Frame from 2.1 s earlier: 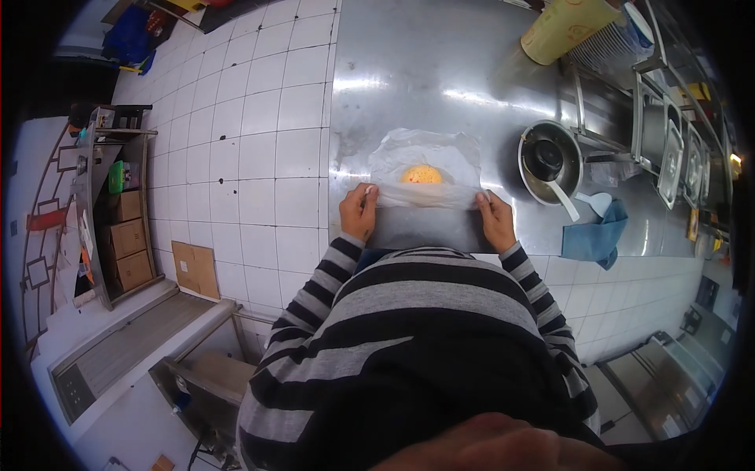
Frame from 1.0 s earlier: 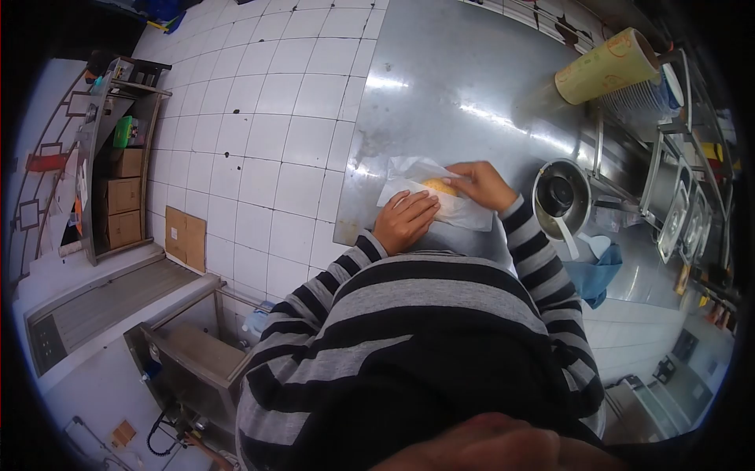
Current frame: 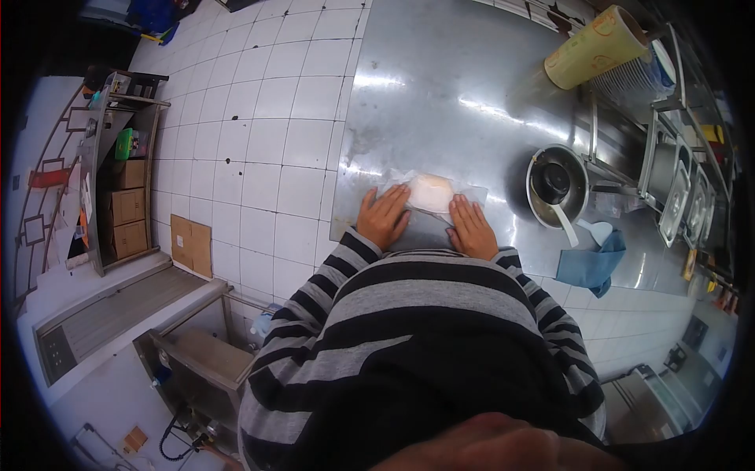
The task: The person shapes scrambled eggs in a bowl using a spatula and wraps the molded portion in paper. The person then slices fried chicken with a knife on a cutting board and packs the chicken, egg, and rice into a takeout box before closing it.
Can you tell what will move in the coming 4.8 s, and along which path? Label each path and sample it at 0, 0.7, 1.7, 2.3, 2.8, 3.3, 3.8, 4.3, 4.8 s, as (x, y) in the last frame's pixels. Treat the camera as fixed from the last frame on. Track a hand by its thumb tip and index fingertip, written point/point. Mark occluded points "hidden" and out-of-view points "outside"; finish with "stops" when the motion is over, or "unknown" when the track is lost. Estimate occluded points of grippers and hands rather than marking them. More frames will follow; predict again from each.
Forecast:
egg portion in white wrapping paper: (431, 194) (430, 191) (434, 184) (431, 188) (434, 198) (554, 362) (593, 403) (639, 380) (671, 349)
left hand: (405, 213)/(409, 191) (392, 194)/(402, 186) (396, 187)/(400, 181) (406, 192)/(401, 188) (408, 194)/(399, 195) (539, 356)/(549, 344) (594, 395)/(586, 390) (642, 373)/(633, 378) (670, 349)/(664, 346)
right hand: (451, 231)/(448, 206) (466, 215)/(462, 206) (462, 198)/(467, 194) (459, 205)/(460, 197) (458, 202)/(462, 211) (560, 344)/(553, 350) (583, 406)/(585, 407) (635, 383)/(638, 383) (662, 351)/(663, 352)

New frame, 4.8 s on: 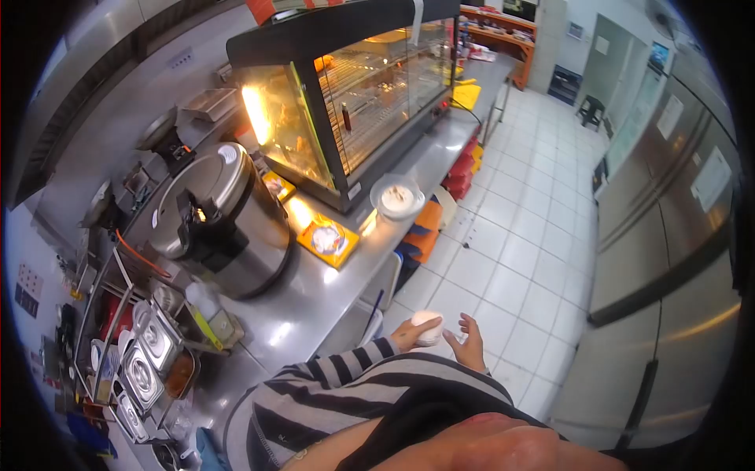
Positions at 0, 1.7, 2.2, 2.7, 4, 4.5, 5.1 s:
egg portion in white wrapping paper: (427, 327) (437, 157) stops
paper takeout box: hidden hidden hidden hidden (450, 139) (436, 122) (439, 125)
rice cooker lid: (201, 198) (201, 198) (201, 198) (201, 198) (201, 198) (196, 196) (168, 150)

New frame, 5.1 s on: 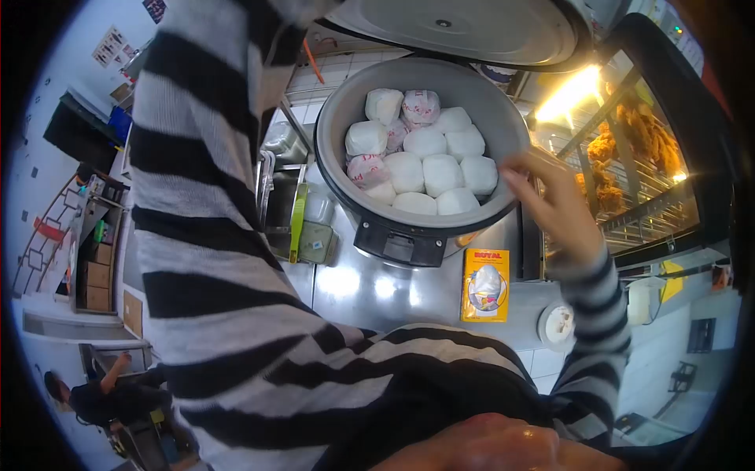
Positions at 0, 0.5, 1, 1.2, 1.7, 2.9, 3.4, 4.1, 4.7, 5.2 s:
rice cooker lid: (454, 26) (450, 23) (446, 20) (444, 19) (526, 139) (495, 175) stops
rice ball wrapped in white paper: (442, 174) (442, 174) (440, 171) (439, 170) (564, 342) (631, 307) stops

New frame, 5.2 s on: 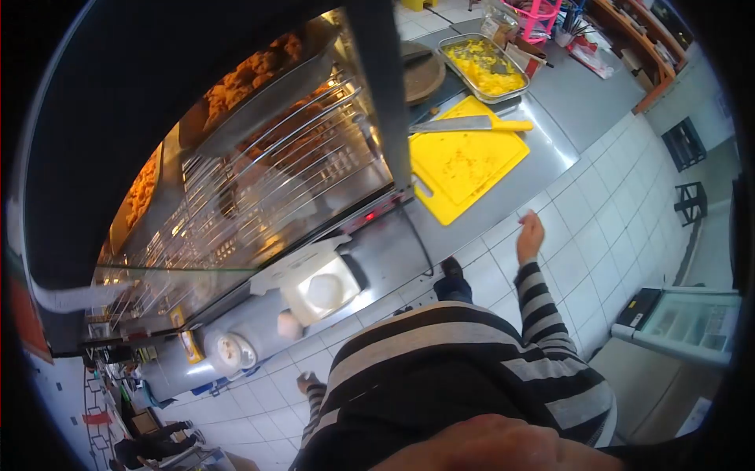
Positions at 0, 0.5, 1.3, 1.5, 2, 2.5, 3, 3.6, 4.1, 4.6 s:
left hand: (307, 368)/(313, 376) (362, 348)/(354, 345) (379, 416)/(378, 415) (381, 442)/(384, 439) (393, 442)/(399, 440) (346, 447)/(352, 446) (210, 401)/(203, 399) (200, 342)/(183, 330) (174, 389)/(181, 380) (239, 435)/(245, 433)
right hand: (531, 214)/(522, 223) (443, 184)/(438, 184) (355, 329)/(361, 330) (365, 357)/(367, 354) (340, 375)/(338, 372) (185, 347)/(184, 340) (183, 343)/(184, 340) (143, 353)/(153, 360) (185, 384)/(184, 384) (282, 443)/(272, 437)

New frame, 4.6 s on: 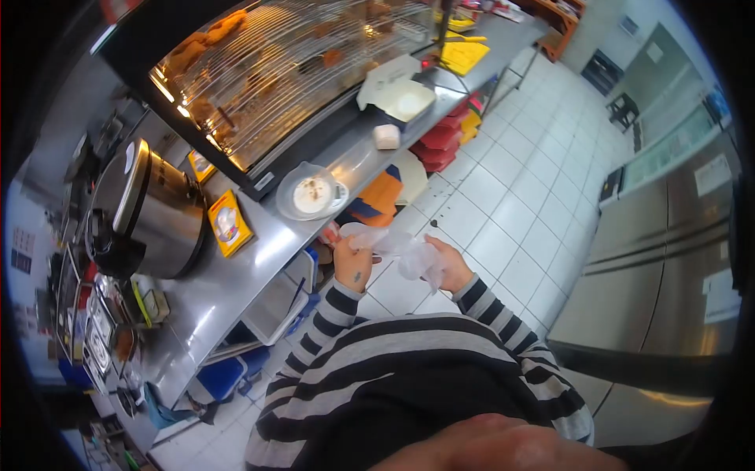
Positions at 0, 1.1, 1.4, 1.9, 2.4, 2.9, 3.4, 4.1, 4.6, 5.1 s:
sliding glass door of food warmer: (254, 94) (254, 94) (254, 94) (254, 94) (254, 94) (254, 94) (254, 94) (254, 94) (254, 94) (252, 78)
left hand: (372, 241)/(379, 237) (399, 221)/(420, 213) (383, 228)/(402, 215) (396, 257)/(410, 243) (378, 271)/(367, 274) (447, 289)/(438, 290) (439, 272)/(432, 278) (448, 276)/(441, 274) (412, 250)/(408, 248) (249, 124)/(228, 116)
right hand: (429, 236)/(410, 246) (479, 295)/(508, 266) (461, 280)/(447, 276) (467, 268)/(450, 275) (461, 270)/(460, 274) (454, 293)/(469, 293) (454, 277)/(448, 281) (448, 243)/(427, 241) (425, 171)/(385, 162) (327, 111)/(327, 100)

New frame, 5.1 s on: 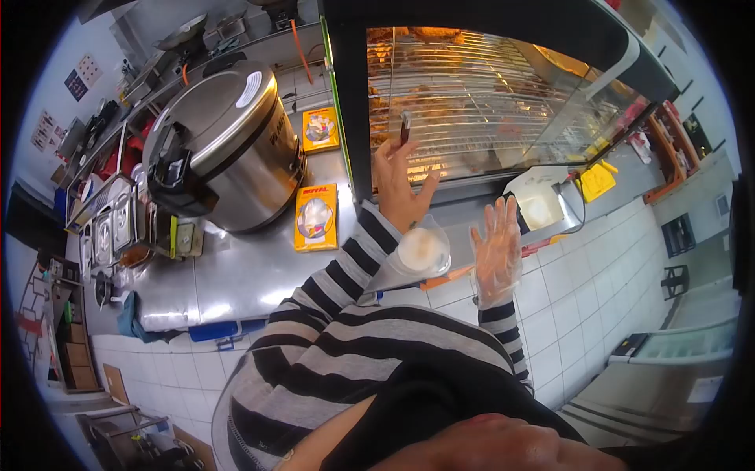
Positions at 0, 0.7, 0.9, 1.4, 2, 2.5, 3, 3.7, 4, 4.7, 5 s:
sliding glass door of food warmer: (442, 106) (545, 119) (564, 121) (560, 119) (536, 129) (413, 118) (561, 96) (561, 96) (561, 96) hidden hidden
fried chicken piece: hidden hidden hidden hidden (615, 192) (602, 184) (591, 172) stops
left hand: (434, 176)/(416, 149) (488, 163)/(519, 165) (501, 164)/(512, 162) (507, 169)/(512, 167) (534, 160)/(505, 133) (406, 150)/(381, 157) (611, 152)/(605, 145) (600, 165)/(592, 162) (603, 150)/(597, 139) (590, 161)/(583, 150) (595, 154)/(589, 140)
right hand: (521, 233)/(512, 202) (451, 38)/(455, 23) (472, 31)/(481, 24) (448, 45)/(455, 26) (631, 206)/(643, 190) (610, 186)/(606, 186) (605, 165)/(606, 168) (612, 162)/(611, 165) (611, 176)/(610, 178) (606, 182)/(604, 182) (608, 175)/(607, 175)

